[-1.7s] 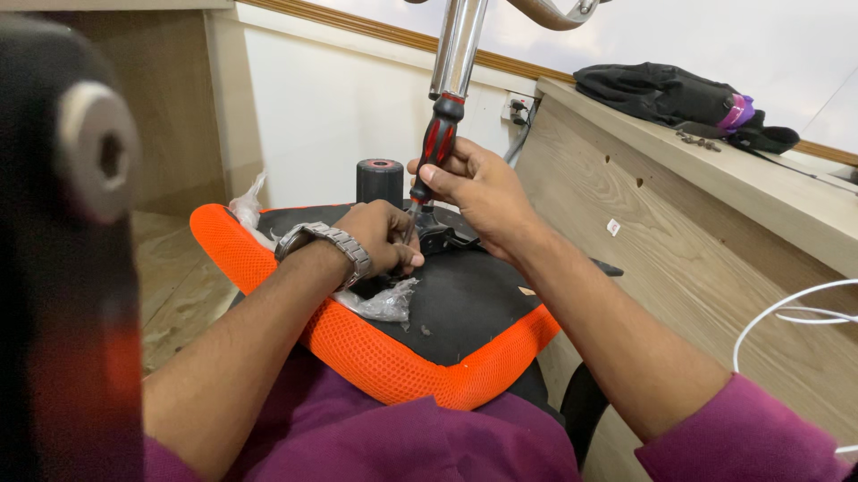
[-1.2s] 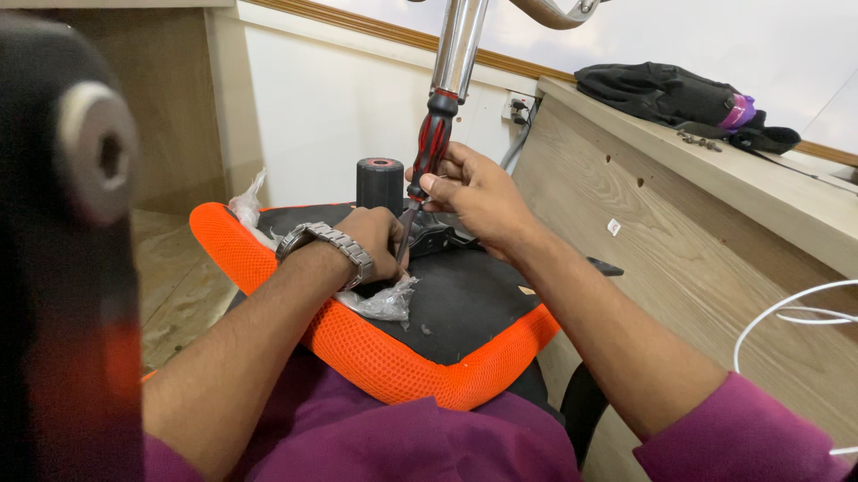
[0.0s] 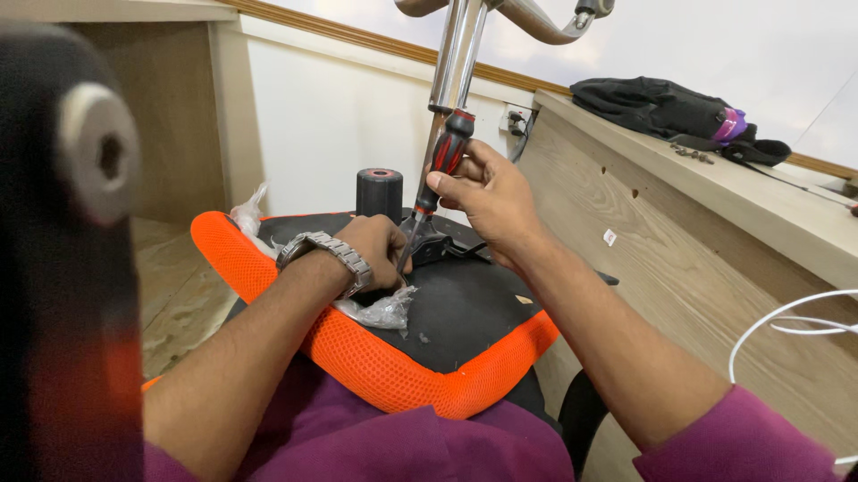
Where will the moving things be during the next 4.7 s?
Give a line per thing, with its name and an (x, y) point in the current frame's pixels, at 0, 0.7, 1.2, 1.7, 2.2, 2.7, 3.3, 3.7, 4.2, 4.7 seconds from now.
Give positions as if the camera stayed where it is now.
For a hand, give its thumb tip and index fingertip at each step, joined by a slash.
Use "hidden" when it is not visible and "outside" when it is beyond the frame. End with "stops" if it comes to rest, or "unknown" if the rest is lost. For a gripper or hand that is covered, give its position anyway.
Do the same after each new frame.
left hand: (398, 287)/(385, 278) (398, 288)/(392, 273) (398, 288)/(397, 274) (397, 285)/(390, 278) (406, 288)/(399, 272) (407, 285)/(395, 276) (407, 286)/(396, 276) (405, 286)/(397, 276) (400, 278)/(399, 277) (403, 287)/(401, 269)

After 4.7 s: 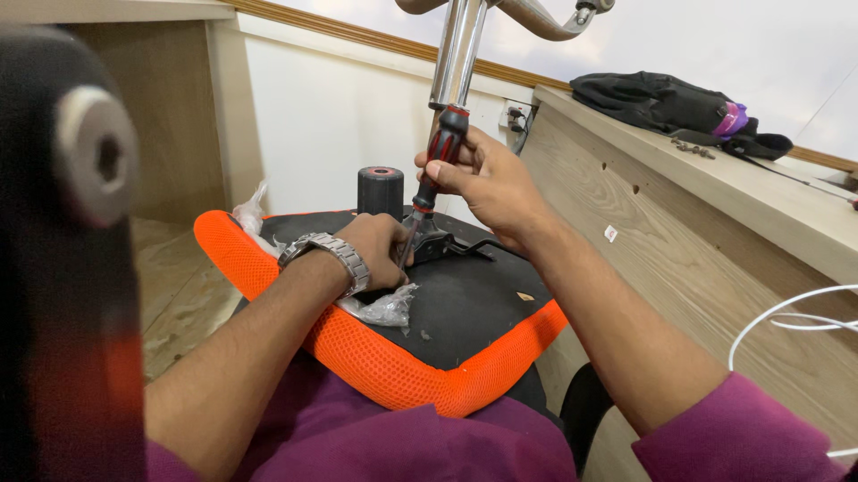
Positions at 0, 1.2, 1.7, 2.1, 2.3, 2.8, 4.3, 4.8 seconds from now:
left hand: (404, 284)/(402, 266) (406, 279)/(403, 262) (407, 275)/(398, 256) (408, 272)/(405, 260) (409, 258)/(417, 251) (412, 263)/(412, 258) stops

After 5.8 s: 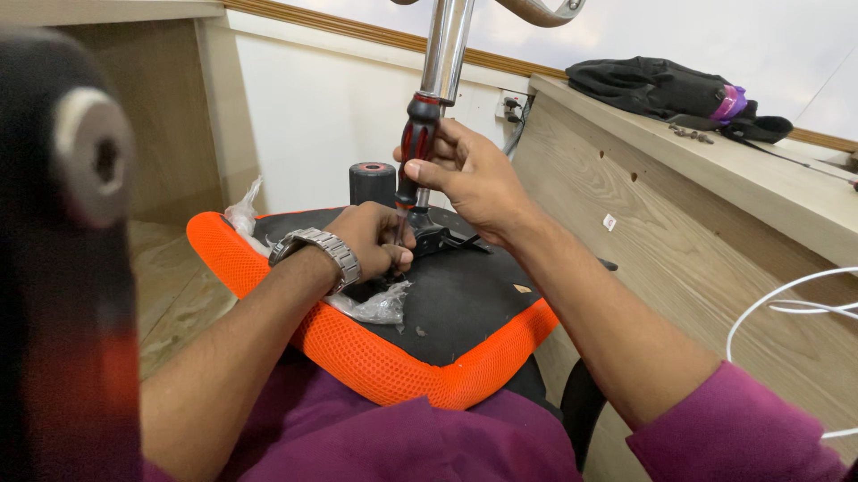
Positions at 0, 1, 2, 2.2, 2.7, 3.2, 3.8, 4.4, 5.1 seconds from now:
left hand: (410, 257)/(404, 254) (404, 259)/(406, 252) (404, 248)/(401, 256) (406, 249)/(396, 258) (407, 246)/(400, 254) (408, 244)/(411, 244) (405, 242)/(409, 234) (406, 240)/(411, 236) (410, 236)/(410, 248)
right hand: (407, 170)/(405, 132) (415, 160)/(417, 153) (415, 166)/(410, 143) (409, 168)/(422, 156) (414, 172)/(415, 156) (414, 169)/(403, 151) (422, 174)/(414, 156) stops

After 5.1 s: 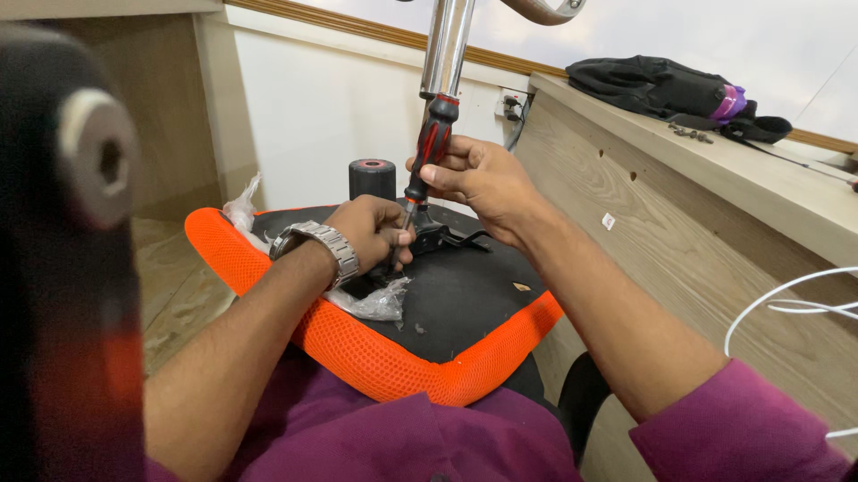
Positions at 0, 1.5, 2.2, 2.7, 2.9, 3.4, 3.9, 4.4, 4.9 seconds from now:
red and black screwdriver: (421, 179) (418, 178) (413, 178) (418, 180) (419, 178) (417, 179) (423, 179) (414, 179) (399, 173)
left hand: (410, 234)/(410, 245) (405, 251)/(399, 253) (410, 257)/(391, 254) (406, 201)/(406, 204) (409, 202)/(408, 203) (408, 203)/(407, 201) (414, 203)/(414, 203) (411, 208)/(414, 211) (401, 277)/(395, 266)
right hand: (421, 170)/(417, 151) (406, 166)/(415, 164) (410, 172)/(408, 157) (426, 170)/(413, 157) (416, 164)/(415, 161) (420, 171)/(416, 155) (417, 160)/(422, 159) (415, 165)/(411, 144) (410, 172)/(398, 140)

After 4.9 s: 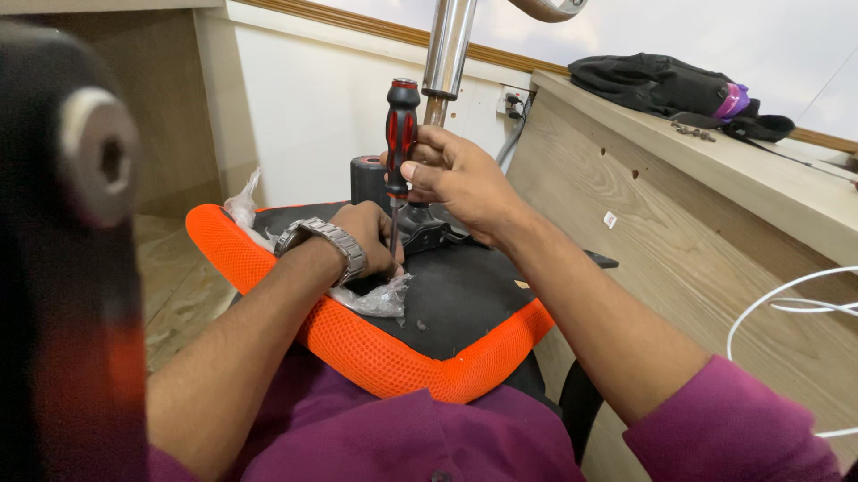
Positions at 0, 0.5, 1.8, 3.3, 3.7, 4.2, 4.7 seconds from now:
red and black screwdriver: (398, 171) (417, 176) (404, 173) (402, 174) (407, 176) (414, 178) (413, 180)
right hand: (409, 170)/(397, 138) (406, 161)/(407, 141) (400, 181)/(395, 142) (388, 181)/(401, 169) (400, 174)/(400, 131) (407, 167)/(403, 145) (397, 178)/(411, 168)

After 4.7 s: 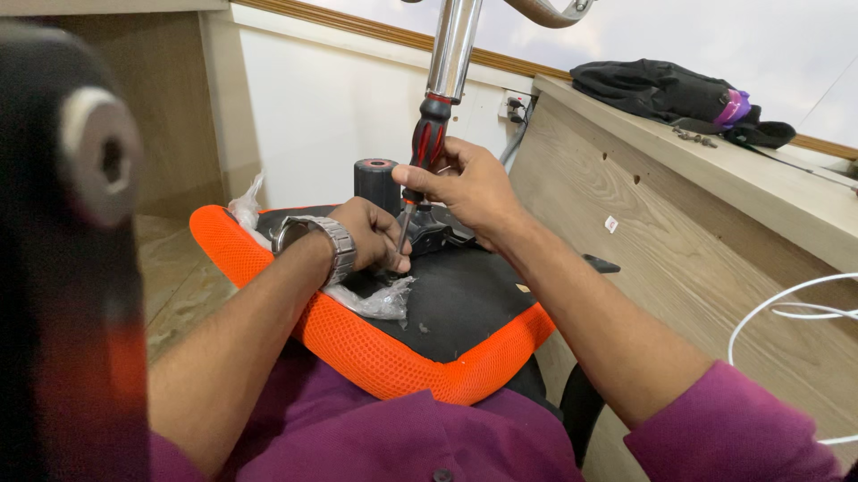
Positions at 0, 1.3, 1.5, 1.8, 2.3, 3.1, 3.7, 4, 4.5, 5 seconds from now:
left hand: (408, 267)/(406, 254) (400, 278)/(394, 268) (403, 277)/(395, 266) (405, 269)/(401, 256) (404, 258)/(395, 252) (408, 262)/(390, 259) (409, 264)/(409, 255) stops
right hand: (401, 179)/(414, 169) (414, 168)/(407, 146) (408, 167)/(409, 154) (410, 172)/(403, 143) (417, 162)/(415, 145) (415, 171)/(413, 137) (410, 179)/(415, 165) (402, 179)/(421, 171) (403, 175)/(420, 167) (405, 172)/(426, 158)

